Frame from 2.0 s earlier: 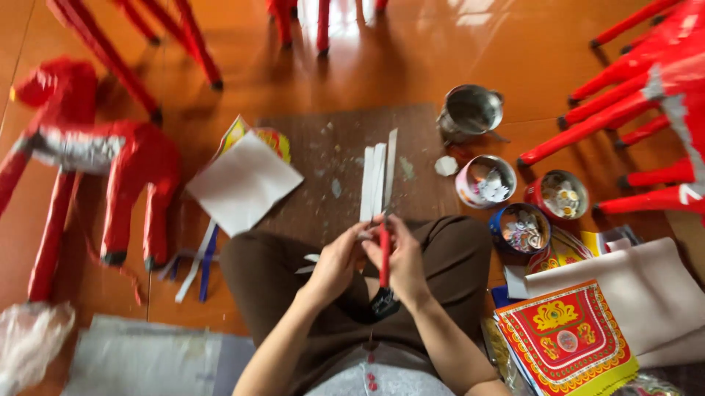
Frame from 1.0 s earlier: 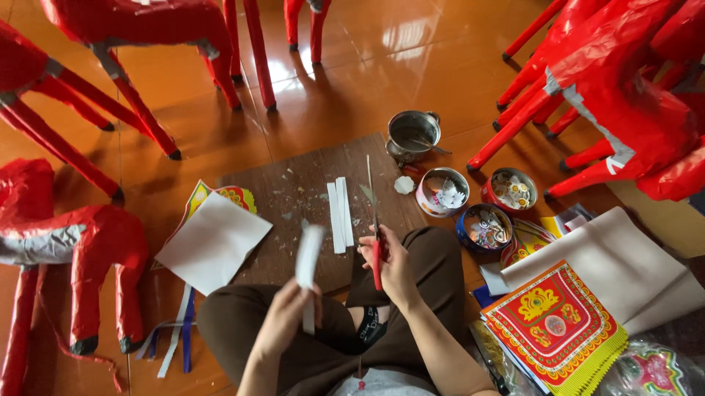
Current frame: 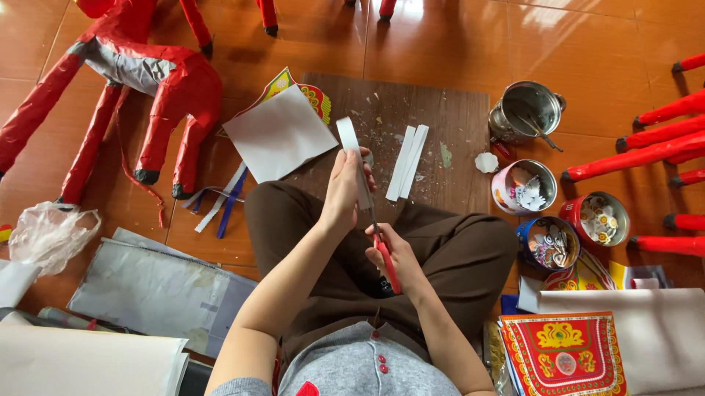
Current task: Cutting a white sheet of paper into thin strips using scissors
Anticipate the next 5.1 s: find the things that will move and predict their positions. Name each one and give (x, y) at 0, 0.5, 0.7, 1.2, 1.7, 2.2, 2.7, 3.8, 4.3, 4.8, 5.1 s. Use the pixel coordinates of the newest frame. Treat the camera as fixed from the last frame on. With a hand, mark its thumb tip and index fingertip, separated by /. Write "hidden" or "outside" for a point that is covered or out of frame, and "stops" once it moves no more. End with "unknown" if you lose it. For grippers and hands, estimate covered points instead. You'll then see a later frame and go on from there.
red-handled scissors: (377, 231) (373, 239) (370, 237) (373, 235) (376, 235) (374, 233) (380, 228) (392, 229) (390, 216) (418, 211) (378, 244)
white paper strip: (355, 160) (350, 166) (345, 147) (353, 173) (357, 196) (361, 211) (369, 224) (381, 228) (384, 220) (392, 193) (344, 151)
left hand: (350, 150)/(366, 153) (338, 140)/(357, 147) (343, 146)/(362, 155) (342, 144)/(359, 153) (344, 142)/(360, 149) (346, 143)/(363, 151) (372, 166)/(370, 165) (390, 190)/(388, 191) (399, 208)/(396, 208) (385, 207)/(384, 222) (353, 117)/(354, 128)
right hand: (362, 250)/(365, 233) (363, 250)/(364, 254) (360, 246)/(359, 244) (363, 243)/(368, 245) (360, 242)/(363, 242) (366, 242)/(368, 245) (371, 243)/(369, 235) (379, 228)/(380, 232) (386, 229)/(388, 232) (409, 220)/(397, 206) (378, 275)/(375, 245)

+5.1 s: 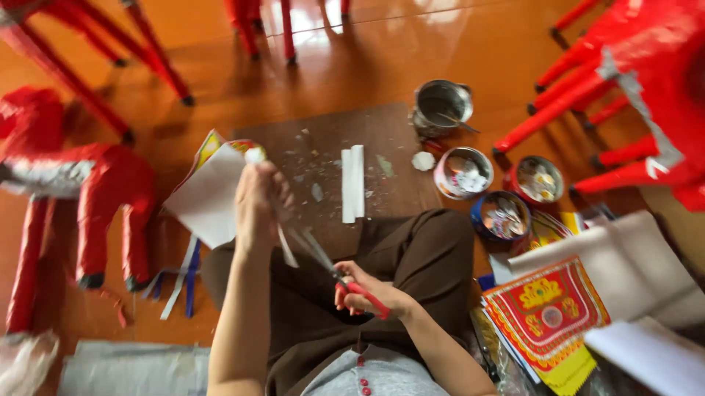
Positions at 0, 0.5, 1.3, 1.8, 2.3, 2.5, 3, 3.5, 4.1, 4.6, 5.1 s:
red-handled scissors: (335, 272) (327, 256) (329, 260) (328, 260) (332, 263) (333, 257) (334, 263) (337, 251) stops
white paper strip: (268, 198) (289, 190) (287, 198) (280, 193) (292, 210) (299, 218) (309, 224) (327, 239) (334, 258) (337, 264) (338, 262)
left hand: (266, 165)/(270, 174) (269, 177)/(292, 186) (264, 175)/(286, 183) (262, 174)/(284, 182) (266, 170)/(284, 181) (264, 177)/(291, 187) (290, 189)/(287, 192) (306, 202)/(306, 204) (316, 209)/(315, 210) (321, 213)/(320, 217) (320, 217)/(319, 220)
right hand: (341, 302)/(333, 273) (323, 282)/(324, 265) (323, 274)/(325, 278) (323, 271)/(326, 276) (322, 274)/(330, 279) (320, 263)/(330, 266) (319, 268)/(331, 277) (325, 265)/(329, 266) (326, 263)/(327, 262) (326, 255)/(323, 253) (337, 261)/(331, 261)

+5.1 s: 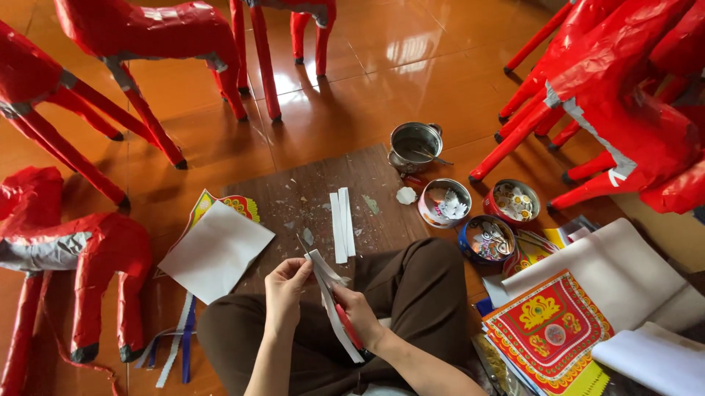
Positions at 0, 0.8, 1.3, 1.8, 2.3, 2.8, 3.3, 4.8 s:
red-handled scissors: (329, 289) (346, 272) (344, 270) (351, 269) (346, 277) (350, 269) (382, 219) (371, 212)
white paper strip: (333, 305) (271, 347) (204, 348) (186, 354) (174, 358) stops
bunch of blue and white paper scraps: (175, 339) (175, 339) (175, 339) (162, 335) (167, 337) (161, 335) stops
left hand: (310, 261)/(310, 265) (327, 304)/(326, 308) (200, 359)/(205, 339) (173, 346)/(167, 336) (174, 342)/(161, 340) (249, 260)/(243, 257) (292, 241)/(291, 234) (331, 193)/(326, 193)
right hand: (331, 304)/(324, 304) (339, 297)/(339, 285) (340, 290)/(338, 279) (347, 280)/(344, 276) (341, 287)/(339, 284) (343, 272)/(342, 277) (374, 221)/(373, 225) (364, 213)/(363, 217)

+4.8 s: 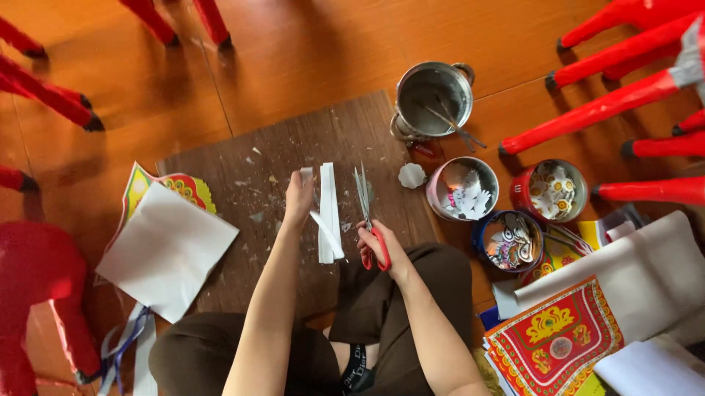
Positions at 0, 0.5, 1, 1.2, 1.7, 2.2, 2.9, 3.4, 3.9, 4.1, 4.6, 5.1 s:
red-handled scissors: (368, 223) (365, 225) (370, 228) (362, 246) (330, 366) outside outside (326, 380) outside outside outside outside
white paper strip: (314, 211) (323, 214) (319, 230) (324, 277) (302, 364) outside (299, 381) (306, 375) outside outside outside (247, 395)
left hand: (314, 178)/(308, 174) (324, 182)/(320, 168) (316, 209)/(316, 206) (304, 264)/(302, 264) (292, 377)/(298, 380) outside outside outside/(300, 380) outside outside outside outside/(237, 392)
right hand: (358, 228)/(357, 226) (354, 230)/(352, 229) (357, 233)/(356, 229) (348, 261)/(352, 249) (312, 386)/(314, 367) outside/(314, 394) outside/(298, 393) outside/(315, 377) outside outside outside outside

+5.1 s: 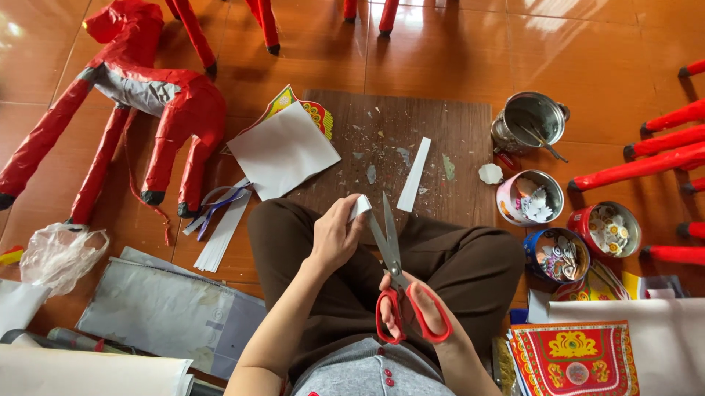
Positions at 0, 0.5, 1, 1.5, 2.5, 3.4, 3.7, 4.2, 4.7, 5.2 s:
red-handled scissors: (397, 273) (400, 258) (392, 276) (384, 281) (394, 263) (427, 229) (412, 226) (406, 223) (420, 219) (414, 234)
white paper strip: (359, 210) (383, 233) (359, 214) (355, 208) (378, 232) (388, 237) (388, 237) (394, 232) (404, 229) (400, 249)
left hand: (362, 215)/(360, 198) (384, 239)/(382, 229) (357, 213)/(367, 207) (354, 210)/(358, 201) (380, 240)/(376, 226) (388, 249)/(388, 223) (388, 246)/(388, 219) (392, 242)/(392, 219) (401, 248)/(402, 222) (403, 247)/(406, 254)
right hand: (416, 283)/(382, 290) (430, 264)/(383, 270) (408, 297)/(377, 292) (393, 302)/(369, 296) (417, 270)/(378, 276) (396, 249)/(413, 221) (392, 242)/(410, 219) (402, 230)/(411, 217) (411, 226)/(420, 216) (420, 244)/(419, 228)

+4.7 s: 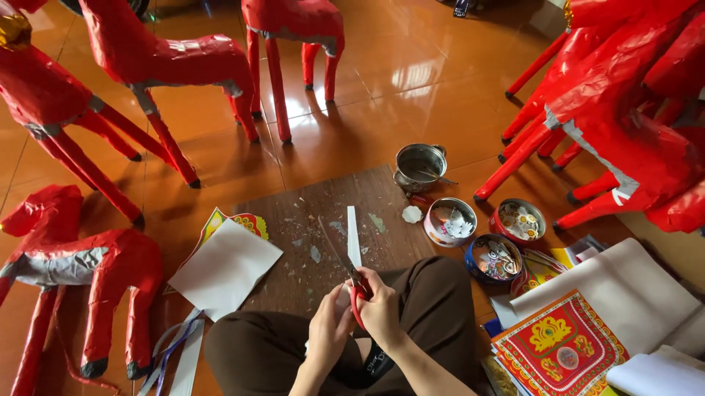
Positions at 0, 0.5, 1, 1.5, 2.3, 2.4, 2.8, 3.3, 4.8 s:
red-handled scissors: (355, 275) (353, 289) (361, 289) (393, 257) (334, 326) (333, 327) (329, 325) (334, 329) (342, 347)
white paper strip: (347, 289) (348, 309) (350, 303) (349, 306) (281, 269) (282, 271) (290, 280) (291, 287) (304, 321)
left hand: (352, 308)/(345, 285) (349, 305)/(356, 311) (351, 316)/(358, 310) (338, 336)/(347, 335) (275, 260)/(287, 255) (277, 264)/(290, 260) (277, 268)/(298, 265) (270, 267)/(293, 262) (258, 260)/(273, 266)
right hand: (350, 284)/(353, 272) (363, 297)/(354, 282) (354, 296)/(356, 283) (382, 273)/(387, 260) (333, 360)/(329, 341) (329, 356)/(327, 337) (324, 352)/(324, 337) (333, 349)/(334, 353) (325, 357)/(322, 350)

